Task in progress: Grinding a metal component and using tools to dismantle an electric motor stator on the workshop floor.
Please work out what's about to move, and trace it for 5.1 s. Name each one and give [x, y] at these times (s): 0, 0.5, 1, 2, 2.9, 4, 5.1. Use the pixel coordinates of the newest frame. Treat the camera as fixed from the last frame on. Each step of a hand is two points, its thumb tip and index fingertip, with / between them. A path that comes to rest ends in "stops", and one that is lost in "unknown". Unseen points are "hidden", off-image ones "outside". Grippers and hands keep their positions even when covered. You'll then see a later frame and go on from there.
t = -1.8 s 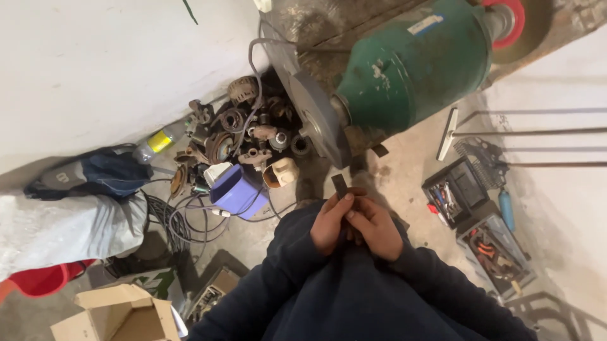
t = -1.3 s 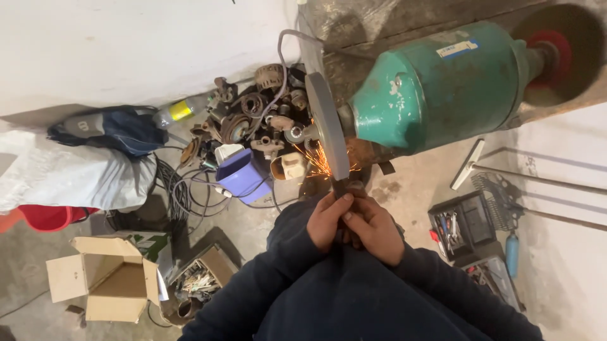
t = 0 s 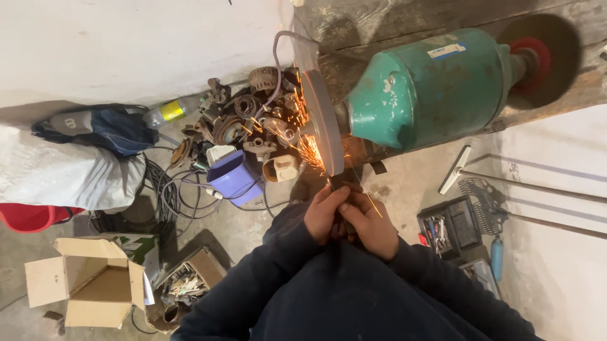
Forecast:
dark flat metal chisel: [339, 193] [338, 195] [336, 194] [339, 195] [336, 194] [347, 206] [349, 207]
right hand: [343, 204]/[335, 203] [343, 204]/[337, 209] [341, 204]/[334, 210] [344, 205]/[335, 204] [341, 206]/[335, 209] [353, 200]/[347, 224] [353, 199]/[342, 217]

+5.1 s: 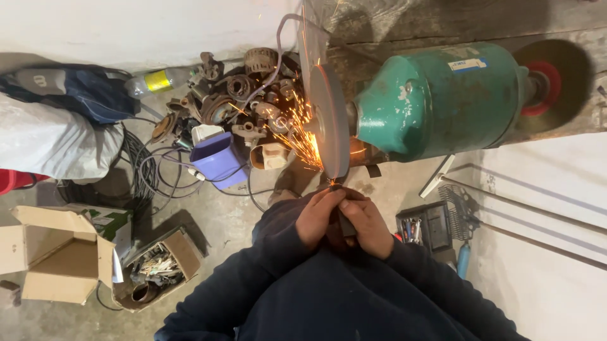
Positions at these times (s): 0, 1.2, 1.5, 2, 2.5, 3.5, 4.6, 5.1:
right hand: [346, 201]/[333, 217] [339, 202]/[324, 204] [347, 200]/[331, 207] [339, 201]/[324, 201] [349, 202]/[335, 220] [342, 202]/[328, 218] [349, 201]/[341, 223] [345, 200]/[338, 224]

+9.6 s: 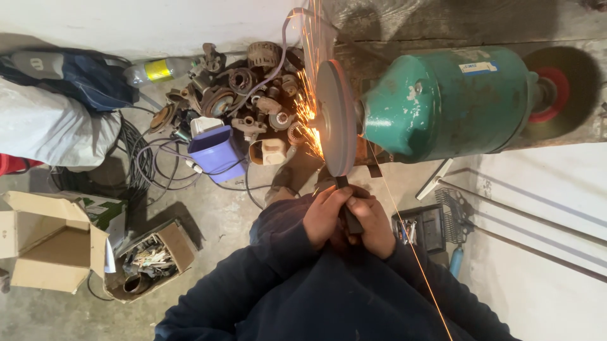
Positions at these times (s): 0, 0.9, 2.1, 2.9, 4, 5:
dark flat metal chisel: [348, 206] [342, 205] [344, 206] [318, 208] [344, 277] [342, 217]
left hand: [345, 190]/[366, 197] [339, 189]/[359, 195] [342, 189]/[362, 195] [319, 202]/[342, 203] [348, 265]/[365, 248] [343, 201]/[361, 205]
right hand: [354, 199]/[344, 221] [347, 198]/[336, 224] [351, 199]/[339, 224] [322, 218]/[316, 229] [329, 253]/[317, 245] [344, 219]/[337, 234]

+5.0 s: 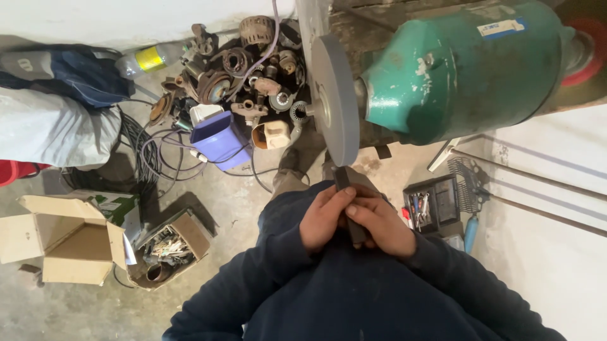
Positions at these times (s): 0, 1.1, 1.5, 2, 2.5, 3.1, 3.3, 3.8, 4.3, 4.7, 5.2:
left hand: [349, 189]/[369, 191] [345, 178]/[364, 183] [353, 177]/[373, 185] [349, 178]/[372, 185] [344, 181]/[367, 188] [346, 180]/[368, 186] stops
right hand: [352, 207]/[345, 222] [349, 195]/[337, 205] [355, 193]/[346, 208] [352, 193]/[344, 205] [345, 196]/[336, 208] [347, 195]/[336, 201] [350, 196]/[336, 202] [347, 195]/[334, 197] [355, 192]/[340, 194] [349, 193]/[334, 192] [351, 195]/[339, 206]

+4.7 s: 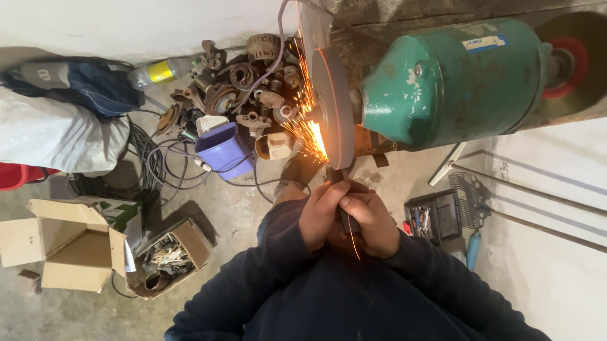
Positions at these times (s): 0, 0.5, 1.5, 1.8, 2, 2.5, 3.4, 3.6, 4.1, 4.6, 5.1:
dark flat metal chisel: [343, 201] [345, 201] [347, 201] [347, 201] [335, 207] [350, 243] [355, 276] [347, 251] [425, 235] [386, 316] outside
left hand: [344, 183]/[362, 190] [346, 182]/[366, 190] [347, 182]/[368, 188] [345, 181]/[362, 188] [333, 192]/[352, 196] [359, 257]/[371, 245] [366, 268]/[374, 250] [362, 255]/[362, 244] [439, 237]/[441, 237] [403, 321]/[370, 312] outside
right hand: [345, 197]/[331, 196] [348, 199]/[336, 210] [350, 199]/[336, 204] [349, 198]/[335, 198] [336, 208]/[330, 225] [347, 263]/[332, 240] [348, 244]/[337, 235] [388, 182]/[386, 173] [420, 139]/[424, 133] [375, 240]/[373, 233] outside

